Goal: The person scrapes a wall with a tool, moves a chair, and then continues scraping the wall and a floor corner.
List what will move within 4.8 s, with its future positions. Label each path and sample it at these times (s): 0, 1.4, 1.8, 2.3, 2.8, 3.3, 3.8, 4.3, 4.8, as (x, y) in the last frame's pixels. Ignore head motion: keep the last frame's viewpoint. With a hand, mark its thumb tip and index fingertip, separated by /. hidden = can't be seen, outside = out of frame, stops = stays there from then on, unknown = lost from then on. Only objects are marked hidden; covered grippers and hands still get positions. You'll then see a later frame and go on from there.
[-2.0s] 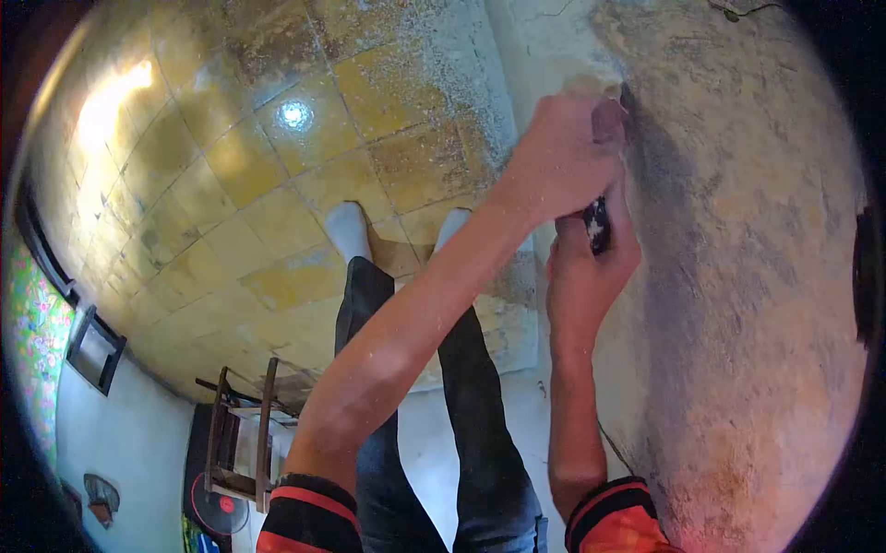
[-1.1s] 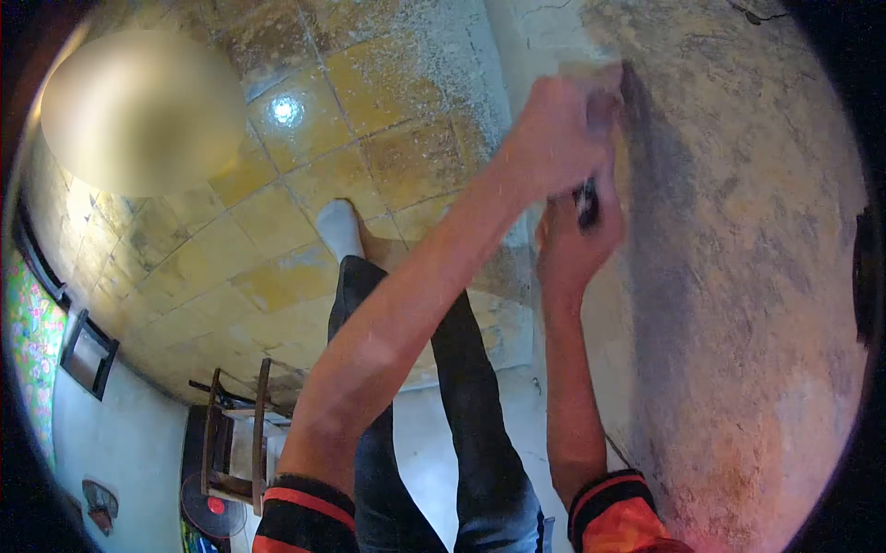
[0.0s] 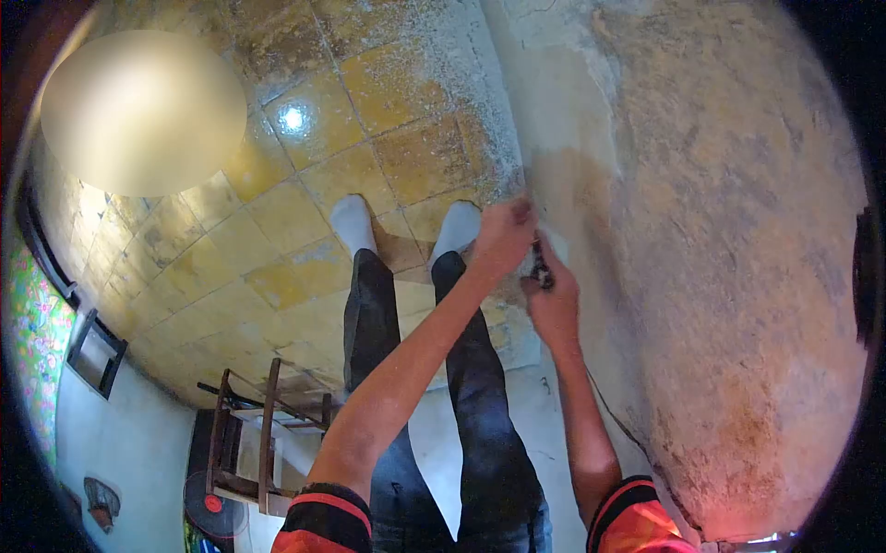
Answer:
black-handled metal scraper: (536, 250) (588, 220) (595, 203) (593, 221) (578, 188) (578, 173) (585, 208) (569, 190) (571, 156)
reddish-brown folded sandpaper: (521, 213) (607, 145) (606, 131) (611, 146) (592, 116) (589, 101) (605, 135) (589, 119) (578, 87)
left hand: (540, 209)/(531, 200) (617, 147)/(600, 151) (612, 128)/(599, 123) (615, 138)/(607, 128) (604, 128)/(590, 128) (602, 117)/(589, 120) (607, 133)/(597, 123) (597, 125)/(588, 120) (578, 112)/(578, 97)
right hand: (532, 276)/(545, 231) (562, 209)/(593, 183) (561, 201)/(579, 171) (566, 206)/(577, 184) (558, 203)/(580, 172) (557, 193)/(577, 157) (560, 193)/(568, 176) (551, 186)/(570, 165) (545, 167)/(575, 136)

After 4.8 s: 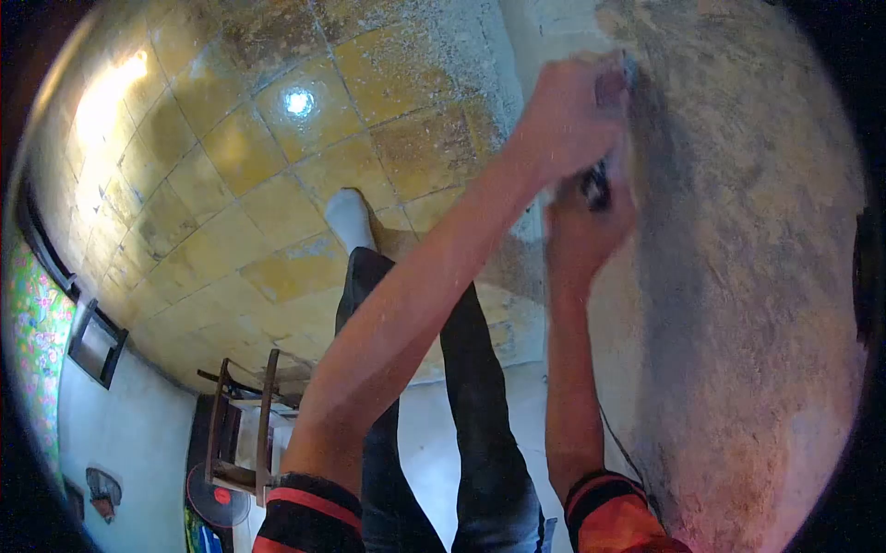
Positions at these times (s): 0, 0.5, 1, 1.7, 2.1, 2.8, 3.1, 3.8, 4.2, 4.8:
black-handled metal scraper: (597, 171) (608, 214) (602, 182) (594, 179) (564, 185) (500, 201) (549, 73) (616, 177) stops
reddish-brown folded sandpaper: (611, 88) (631, 129) (619, 95) (620, 89) (557, 138) (302, 280) (435, 185) (617, 110) stops
left hand: (610, 120)/(610, 100) (626, 129)/(619, 120) (621, 105)/(609, 107) (628, 90)/(617, 84) (567, 151)/(560, 130) (316, 280)/(311, 276) (456, 187)/(451, 175) (635, 128)/(608, 119) (631, 112)/(613, 100) (626, 108)/(605, 101)
right hand: (564, 182)/(601, 147) (577, 200)/(588, 180) (568, 194)/(603, 144) (558, 169)/(598, 125) (543, 215)/(560, 177) (493, 219)/(497, 197) (535, 130)/(556, 82) (594, 171)/(603, 152) (593, 160)/(602, 135) (594, 148)/(602, 123)

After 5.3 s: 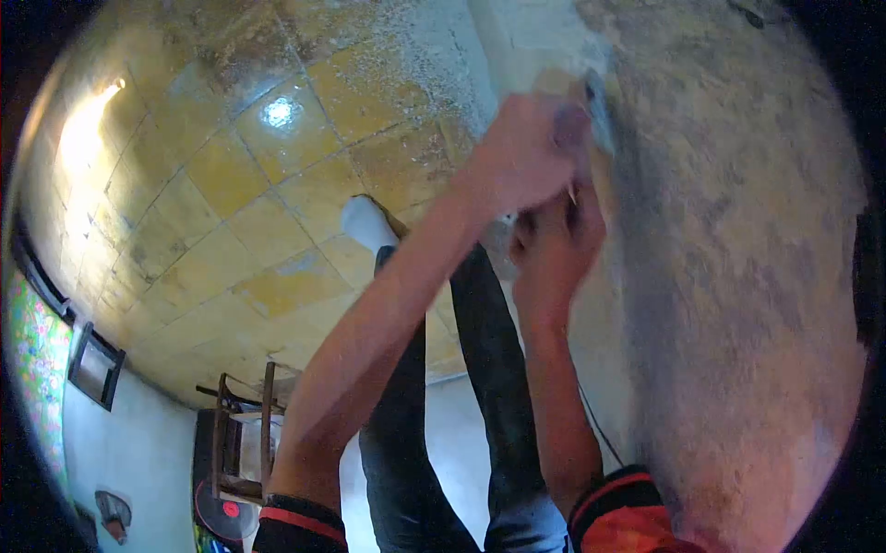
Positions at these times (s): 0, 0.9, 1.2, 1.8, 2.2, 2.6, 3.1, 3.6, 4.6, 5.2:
black-handled metal scraper: (572, 194) (556, 232) (546, 235) (530, 231) (521, 234) (504, 214) (570, 161) (578, 180) (484, 216) (348, 241)
reddish-brown folded sandpaper: (570, 126) (591, 135) (588, 140) (579, 148) (579, 149) (568, 130) (564, 99) (572, 105) (466, 203) (462, 188)
left hand: (574, 123)/(564, 116) (578, 133)/(572, 124) (587, 137)/(571, 130) (574, 142)/(580, 110) (577, 152)/(577, 126) (561, 129)/(562, 108) (570, 117)/(556, 114) (573, 107)/(555, 104) (479, 202)/(471, 202) (353, 224)/(374, 223)
right hand: (545, 174)/(556, 145) (553, 173)/(559, 150) (550, 176)/(568, 147) (543, 174)/(543, 174) (537, 187)/(537, 188) (534, 156)/(524, 150) (546, 163)/(547, 140) (542, 155)/(555, 130) (476, 226)/(480, 208) (357, 288)/(356, 238)

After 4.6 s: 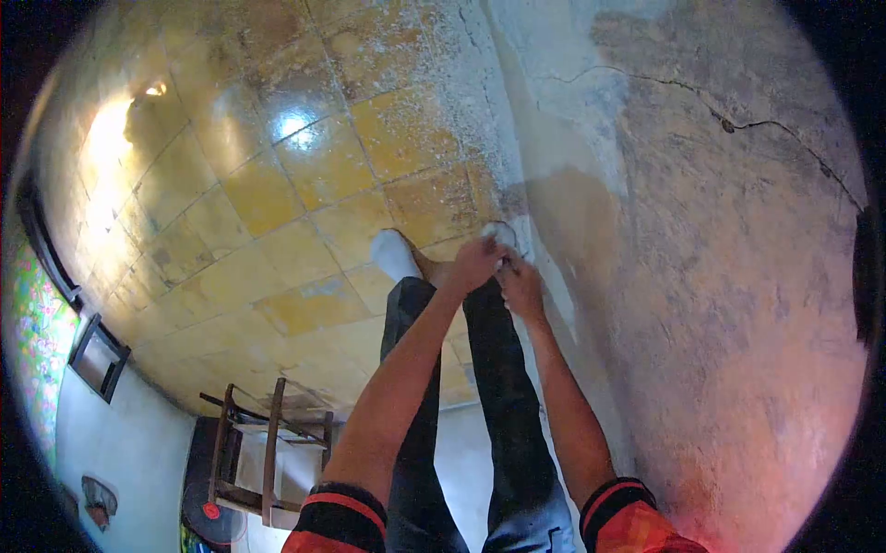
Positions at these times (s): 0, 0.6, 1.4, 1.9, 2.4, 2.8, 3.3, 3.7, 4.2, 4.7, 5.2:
black-handled metal scraper: (505, 259) (392, 275) (403, 168) (517, 129) (500, 116) (493, 120) (500, 124) (513, 119) (513, 121) (501, 115) (509, 110)
reddish-brown folded sandpaper: (490, 246) (490, 234) (489, 211) (515, 197) (501, 183) (500, 187) (489, 190) hidden hidden hidden hidden
left hand: (502, 246)/(494, 245) (398, 260)/(416, 261) (412, 146)/(405, 139) (536, 110)/(536, 102) (528, 99)/(526, 100) (522, 100)/(520, 98) (531, 97)/(526, 101) (536, 99)/(533, 93) (529, 96)/(531, 92) (526, 90)/(525, 95) (522, 87)/(524, 96)
right hand: (498, 267)/(501, 251) (398, 315)/(400, 272) (492, 213)/(482, 205) (523, 189)/(515, 187) (508, 177)/(501, 180) (504, 180)/(497, 185) (478, 176)/(484, 179) (475, 153)/(479, 140) (479, 156)/(487, 140) (477, 162)/(483, 142) (476, 162)/(485, 134)

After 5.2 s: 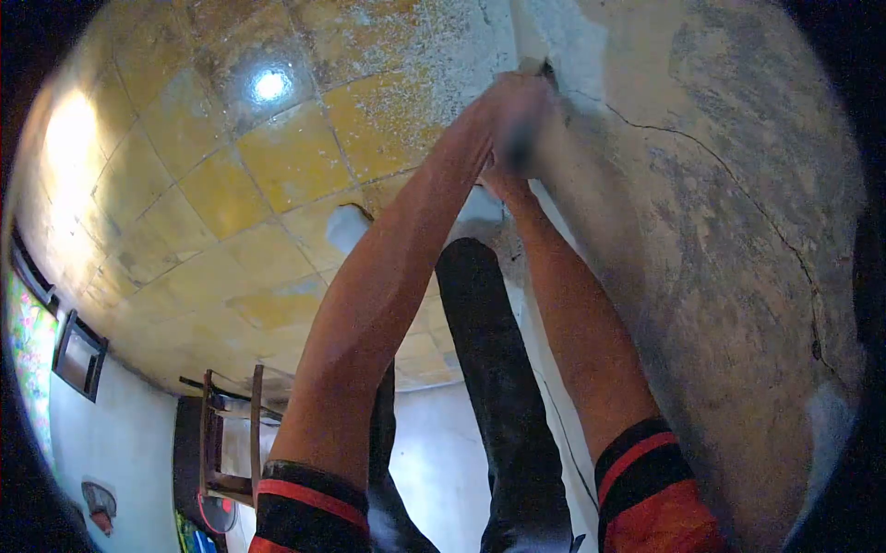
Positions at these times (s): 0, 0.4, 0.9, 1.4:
black-handled metal scraper: (529, 122) (510, 110) (524, 92) (518, 108)
left hand: (550, 96)/(551, 107) (550, 90)/(551, 89) (552, 75)/(552, 75) (551, 83)/(549, 81)
right hand: (473, 163)/(487, 129) (477, 174)/(488, 160) (475, 162)/(485, 142) (473, 174)/(483, 146)

